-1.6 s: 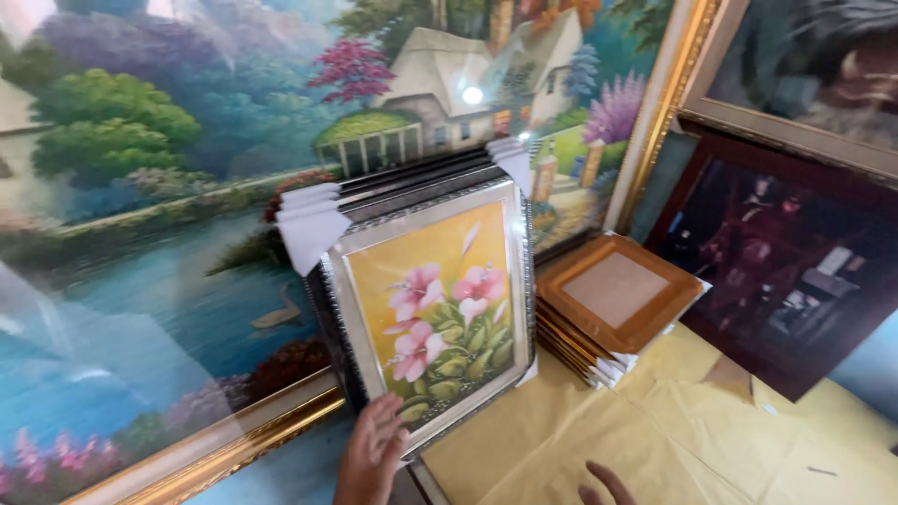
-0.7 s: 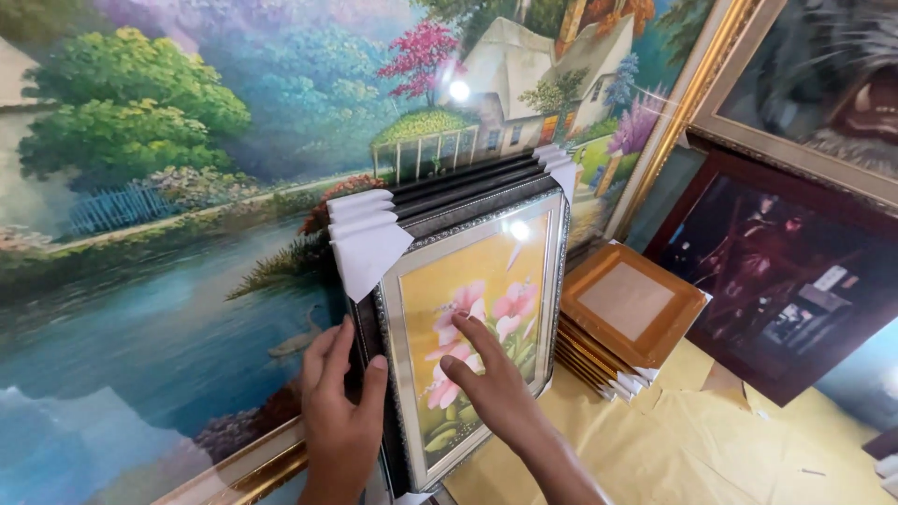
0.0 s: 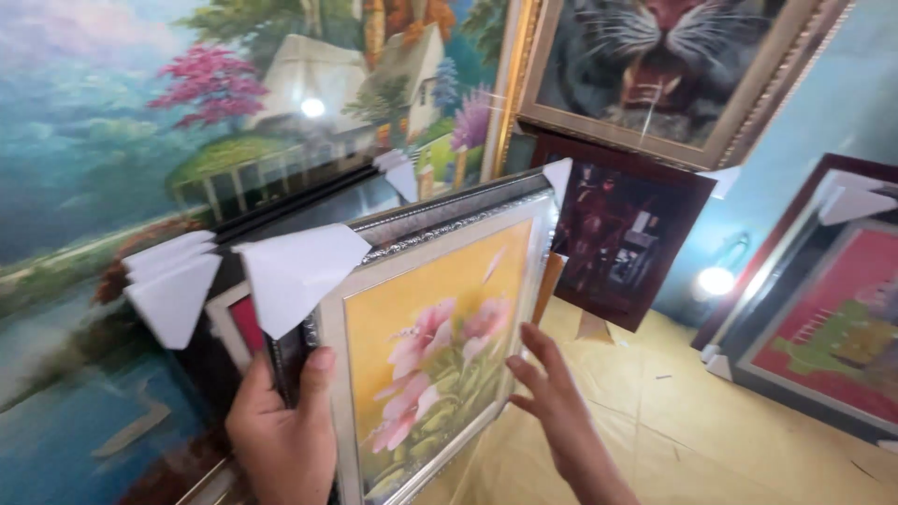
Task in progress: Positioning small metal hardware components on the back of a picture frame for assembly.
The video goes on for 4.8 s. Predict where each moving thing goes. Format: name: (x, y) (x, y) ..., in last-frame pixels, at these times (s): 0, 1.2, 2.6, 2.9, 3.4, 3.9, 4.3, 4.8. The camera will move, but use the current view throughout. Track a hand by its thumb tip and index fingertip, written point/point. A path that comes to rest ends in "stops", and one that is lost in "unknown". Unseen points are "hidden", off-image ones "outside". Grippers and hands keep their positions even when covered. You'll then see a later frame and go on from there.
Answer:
plastic-wrapped framed flower painting: (428, 358) (672, 470) (630, 487) stops
left hand: (323, 352)/(308, 351) (563, 413)/(577, 414) (591, 498)/(571, 445) (587, 501)/(571, 448) outside/(577, 452) outside outside outside
right hand: (514, 361)/(521, 327) outside outside outside outside outside outside outside

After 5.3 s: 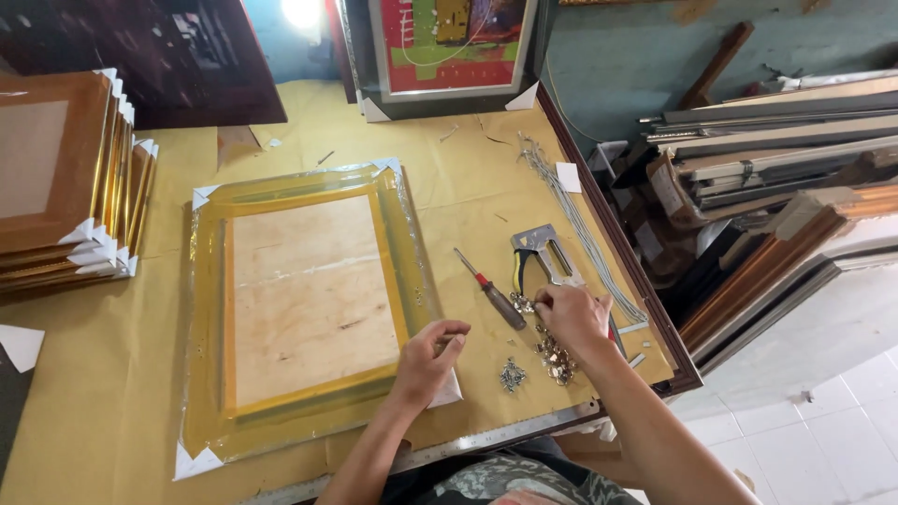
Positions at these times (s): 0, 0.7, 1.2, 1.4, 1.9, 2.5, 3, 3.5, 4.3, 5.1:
small metal D-ring hanger: (537, 304) (440, 335) (412, 370) (412, 370) (412, 370) (412, 370) (412, 370) (412, 370) (412, 370) (390, 329)
small metal D-ring hanger: hidden hidden (532, 300) (534, 309) (460, 321) hidden hidden hidden (420, 362) (420, 362)
left hand: (463, 339)/(471, 329) (388, 343)/(391, 331) (398, 348)/(398, 335) (395, 347)/(399, 334) (396, 348)/(399, 337) (403, 349)/(404, 339) (399, 344)/(402, 334) (410, 337)/(406, 332) (376, 331)/(386, 327) (363, 343)/(365, 330)
right hand: (537, 306)/(535, 305) (437, 341)/(440, 340) (525, 309)/(525, 305) (520, 315)/(526, 316) (448, 334)/(445, 327) (529, 319)/(532, 320) (500, 326)/(500, 320) (540, 327)/(536, 324) (436, 354)/(430, 345) (383, 345)/(384, 329)

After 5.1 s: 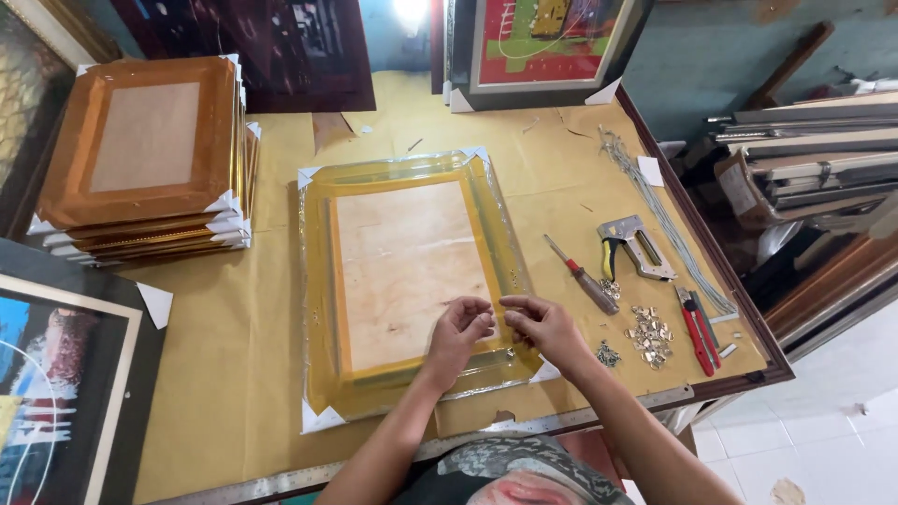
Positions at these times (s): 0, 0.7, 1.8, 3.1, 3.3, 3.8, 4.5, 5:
right hand: (506, 318)/(503, 304) (505, 311)/(506, 303) (503, 307)/(504, 298) (501, 296)/(499, 300) (502, 294)/(500, 300) (503, 305)/(499, 302) (518, 301)/(509, 302) (516, 309)/(509, 301)

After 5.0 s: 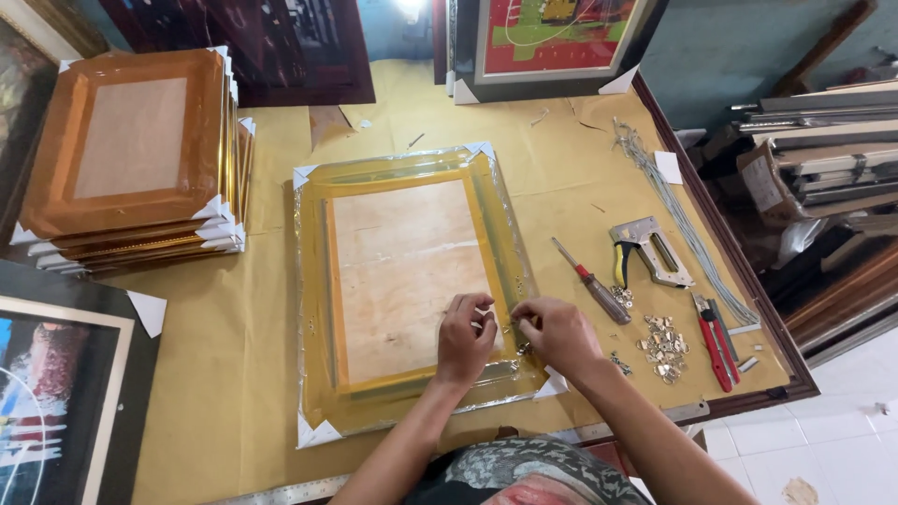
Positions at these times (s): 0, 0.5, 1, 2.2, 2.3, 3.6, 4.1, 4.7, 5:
small metal D-ring hanger: (521, 349) (520, 349) (509, 318) (505, 322) (502, 320) (500, 315) (510, 310) stops
left hand: (487, 316)/(490, 303) (490, 317)/(493, 308) (505, 325)/(506, 318) (500, 323)/(500, 321) (499, 321)/(500, 320) (494, 316)/(497, 316) (480, 319)/(483, 296) stops
right hand: (521, 325)/(515, 316) (526, 355)/(523, 351) (515, 323)/(507, 311) (507, 327)/(509, 314) (507, 325)/(511, 320) (504, 322)/(502, 318) (513, 316)/(511, 313) (512, 373)/(508, 359) (517, 373)/(519, 360)

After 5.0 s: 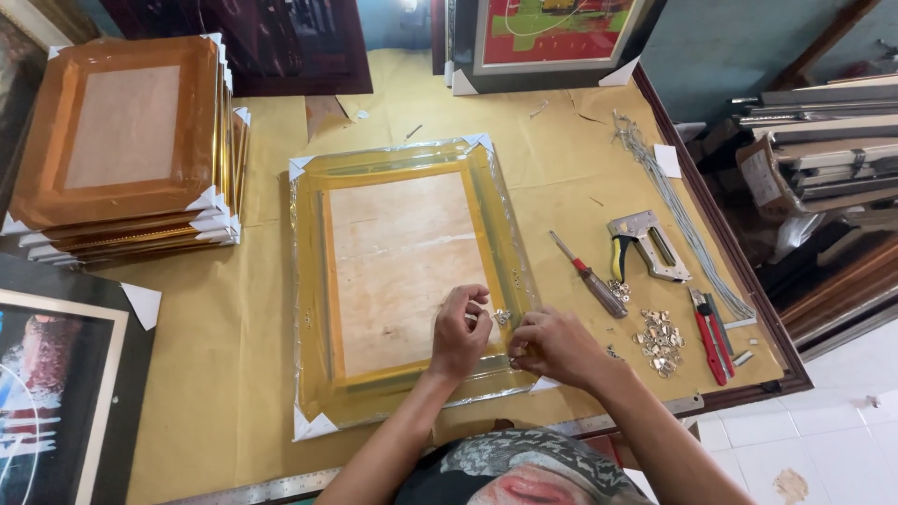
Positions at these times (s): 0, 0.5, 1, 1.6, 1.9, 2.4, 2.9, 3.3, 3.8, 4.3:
left hand: (482, 314)/(486, 294) (496, 319)/(503, 311) (499, 317)/(501, 312) (498, 318)/(503, 313) (502, 320)/(503, 316) (502, 316)/(502, 313) (504, 320)/(506, 307) (504, 319)/(502, 315) (510, 328)/(513, 339) (483, 311)/(486, 303)
right hand: (516, 367)/(518, 354) (516, 315)/(516, 307) (508, 313)/(506, 303) (508, 314)/(510, 307) (512, 318)/(513, 317) (503, 318)/(507, 318) (509, 315)/(506, 319) (507, 317)/(506, 325) (516, 322)/(519, 333) (509, 320)/(510, 315)

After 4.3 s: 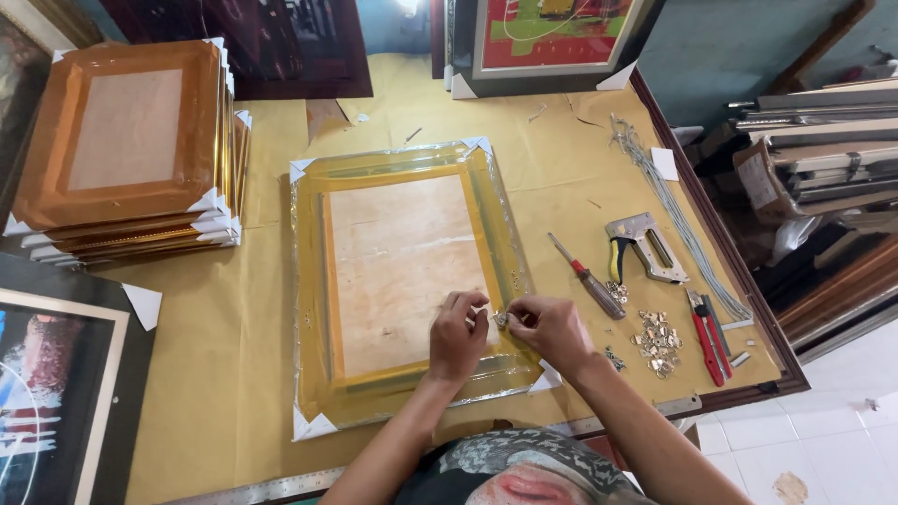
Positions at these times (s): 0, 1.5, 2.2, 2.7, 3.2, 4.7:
left hand: (481, 312)/(484, 304) (498, 318)/(501, 318) (504, 322)/(506, 317) (502, 325)/(502, 321) (500, 328)/(501, 325) (510, 326)/(510, 320)
right hand: (506, 321)/(507, 315) (527, 350)/(533, 348) (512, 321)/(509, 312) (510, 323)/(509, 316) (508, 321)/(502, 329) (517, 322)/(507, 329)

